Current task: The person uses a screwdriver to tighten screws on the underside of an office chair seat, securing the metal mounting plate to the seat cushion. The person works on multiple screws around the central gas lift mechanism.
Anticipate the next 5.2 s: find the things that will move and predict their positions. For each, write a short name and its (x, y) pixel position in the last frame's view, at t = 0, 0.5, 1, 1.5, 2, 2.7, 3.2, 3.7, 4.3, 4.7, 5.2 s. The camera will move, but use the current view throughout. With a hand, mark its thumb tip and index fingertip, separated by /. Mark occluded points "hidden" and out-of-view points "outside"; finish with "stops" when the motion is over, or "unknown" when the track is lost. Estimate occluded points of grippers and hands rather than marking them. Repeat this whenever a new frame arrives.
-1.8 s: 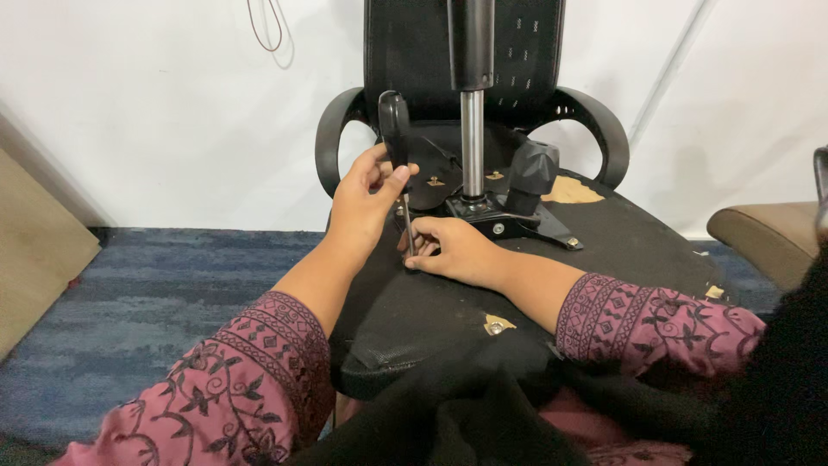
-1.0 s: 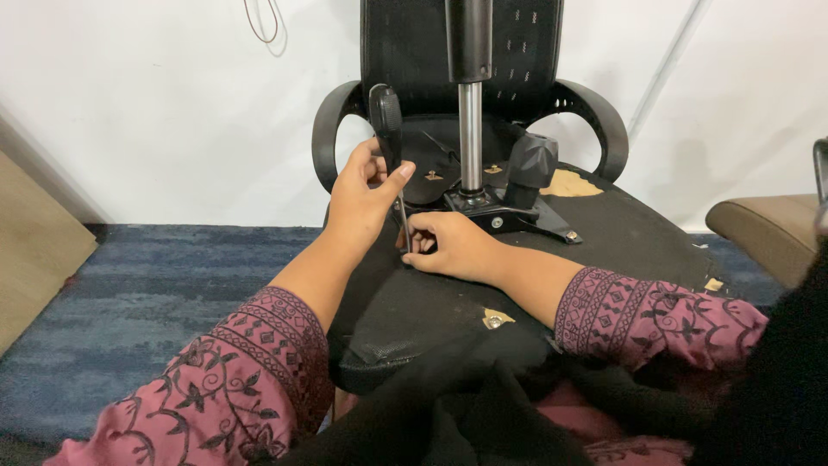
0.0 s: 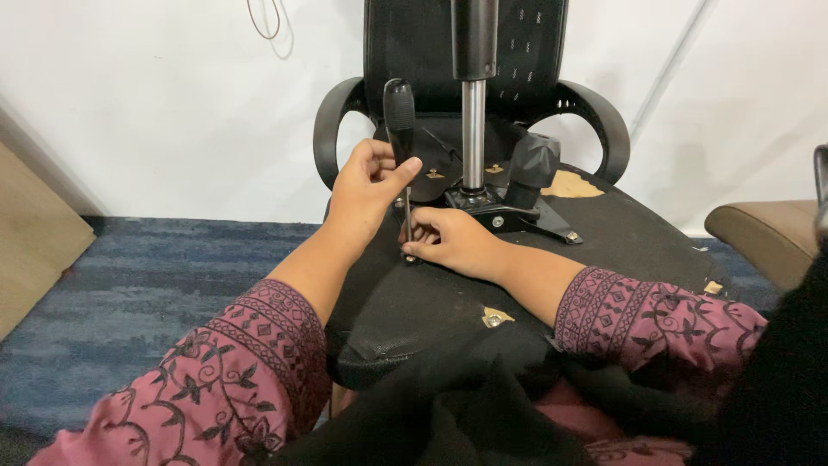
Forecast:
left hand: (414, 164)/(399, 156) (407, 160)/(398, 140) (402, 157)/(414, 150) (418, 167)/(407, 158) (411, 165)/(400, 150) (408, 155)/(417, 152) (395, 150)/(408, 149) (393, 154)/(399, 141) (388, 155)/(395, 139) (393, 153)/(395, 138) (398, 153)/(393, 135)
right hand: (406, 251)/(406, 244) (404, 254)/(408, 247) (406, 252)/(408, 247) (405, 254)/(408, 248) (403, 254)/(409, 250) (405, 254)/(407, 248) (405, 253)/(410, 249) (404, 249)/(408, 241) (405, 246)/(412, 240) (408, 239)/(406, 233) (408, 224)/(405, 229)

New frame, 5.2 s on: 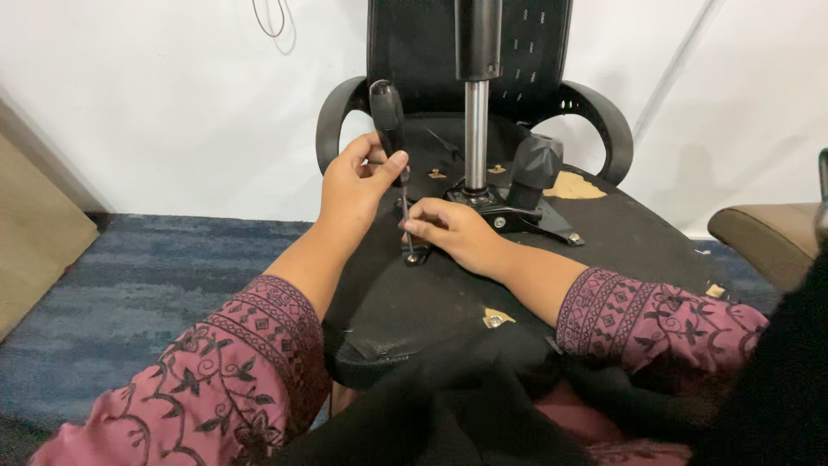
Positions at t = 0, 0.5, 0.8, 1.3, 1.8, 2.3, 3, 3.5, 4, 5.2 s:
black-handled screwdriver: (392, 142) (396, 141) (396, 139) (397, 138) (401, 137) (405, 141) (406, 140) (408, 141) (412, 138) (415, 139)
left hand: (402, 157)/(396, 139) (393, 151)/(397, 137) (403, 153)/(402, 147) (392, 145)/(414, 139) (401, 147)/(415, 141) (414, 154)/(429, 153) (412, 157)/(412, 162) (405, 156)/(425, 160) (420, 158)/(417, 150) (415, 156)/(427, 153)

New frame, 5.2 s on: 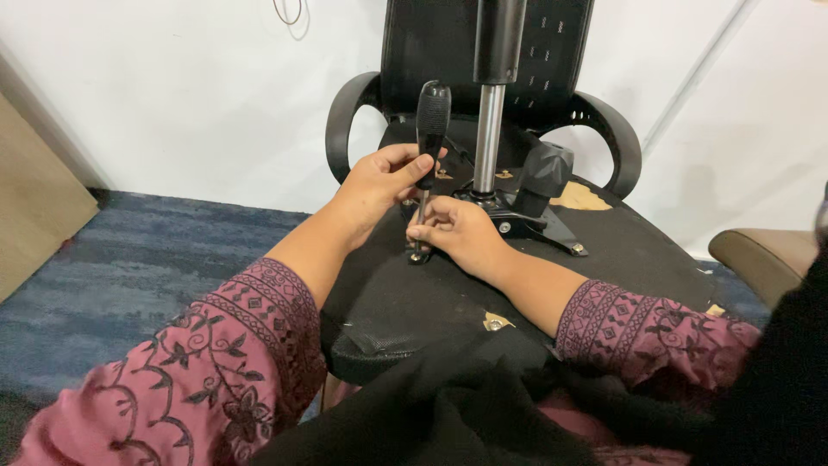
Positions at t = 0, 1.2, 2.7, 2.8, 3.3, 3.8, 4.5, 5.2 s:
black-handled screwdriver: (430, 142) (425, 144) (419, 146) (417, 146) (416, 145) (415, 137) (422, 147) (357, 113)
left hand: (429, 160)/(440, 157) (418, 153)/(441, 162) (426, 161)/(421, 167) (424, 159)/(412, 172) (422, 159)/(425, 167) (424, 155)/(421, 151) (430, 165)/(428, 159) (363, 110)/(361, 129)

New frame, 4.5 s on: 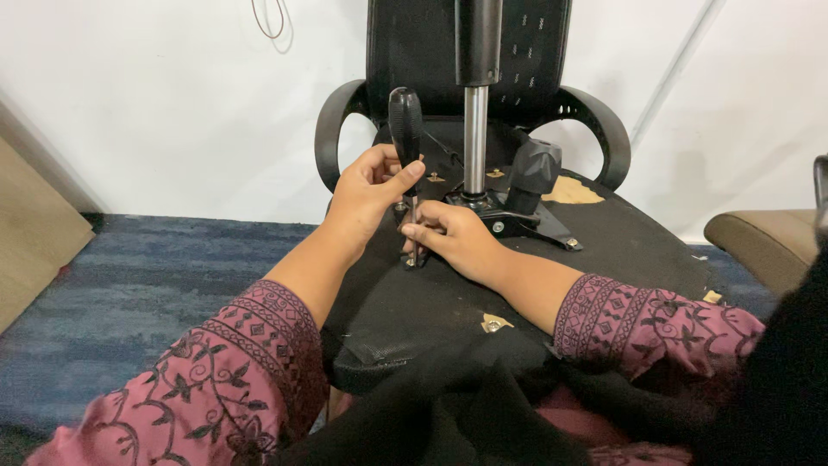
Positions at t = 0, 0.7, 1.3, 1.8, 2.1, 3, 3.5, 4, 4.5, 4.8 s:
black-handled screwdriver: (409, 150) (342, 119) (361, 125) (381, 135) (378, 132) (331, 140) (346, 144) (383, 148) (391, 149) (414, 163)
left hand: (417, 167)/(416, 161) (347, 116)/(347, 135) (378, 130)/(373, 136) (397, 143)/(393, 145) (393, 141)/(384, 138) (347, 148)/(331, 151) (355, 132)/(342, 154) (392, 154)/(395, 146) (402, 161)/(399, 139) (418, 182)/(412, 157)
right hand: (408, 230)/(409, 235) (409, 225)/(408, 229) (443, 190)/(443, 194) (431, 192)/(466, 227) (431, 193)/(465, 229) (362, 306)/(349, 268) (393, 262)/(388, 249) (401, 202)/(394, 203) (416, 184)/(412, 181) (412, 205)/(414, 176)

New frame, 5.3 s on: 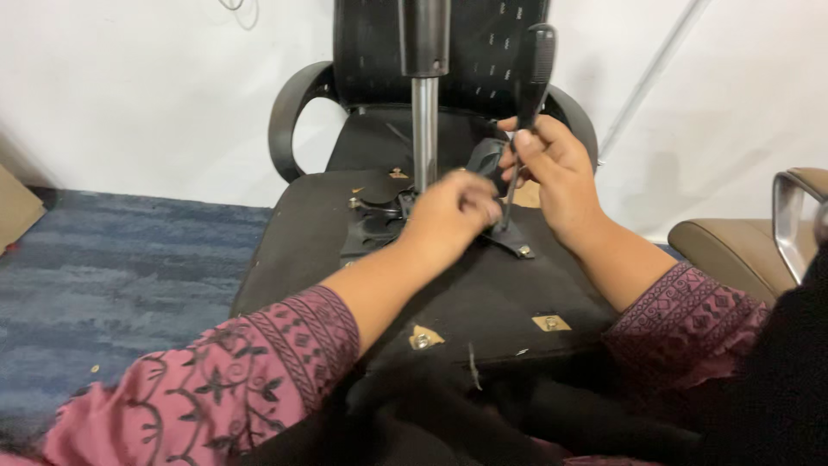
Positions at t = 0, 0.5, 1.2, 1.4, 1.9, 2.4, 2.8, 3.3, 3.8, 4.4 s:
black-handled screwdriver: (528, 109) (605, 122) (598, 134) (593, 134) (581, 137) stops
left hand: (500, 206)/(493, 189) (552, 257)/(544, 243) (536, 220)/(553, 221) (555, 229)/(550, 225) (553, 235)/(549, 226) (557, 183)/(558, 190) (559, 207)/(567, 199) (558, 204)/(566, 202) (556, 211)/(559, 206) (559, 216)/(560, 207)
right hand: (523, 133)/(503, 127) (599, 145)/(576, 140) (598, 155)/(571, 141) (582, 158)/(569, 147) (564, 166)/(569, 151) (568, 161)/(570, 154) (572, 167)/(579, 148) (588, 158)/(579, 157) (581, 165)/(576, 146) (582, 167)/(577, 144)

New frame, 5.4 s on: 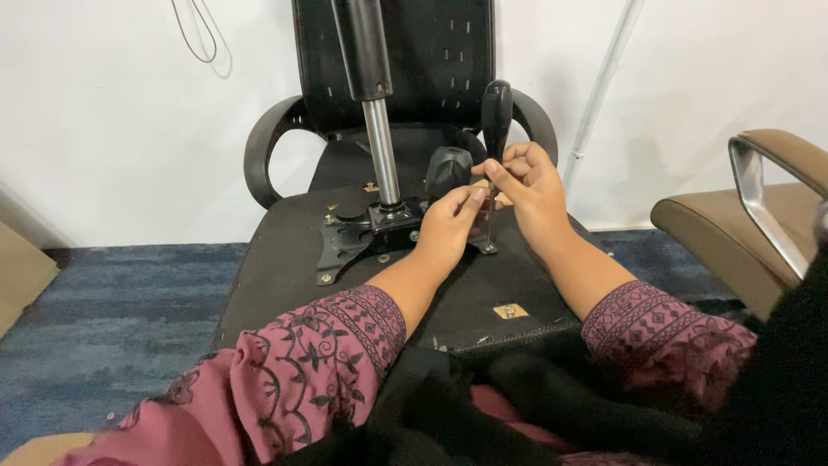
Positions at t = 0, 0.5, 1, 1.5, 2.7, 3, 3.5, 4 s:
left hand: (481, 192)/(491, 194) (474, 166)/(499, 171) (487, 174)/(499, 173) (482, 174)/(490, 172) (487, 182)/(494, 177) (475, 181)/(490, 179) stops
right hand: (495, 164)/(502, 159) (503, 156)/(489, 160) (499, 160)/(502, 159) (491, 164)/(500, 165) (494, 162)/(497, 160) (503, 161)/(487, 169) (500, 163)/(495, 167) (498, 166)/(497, 168)

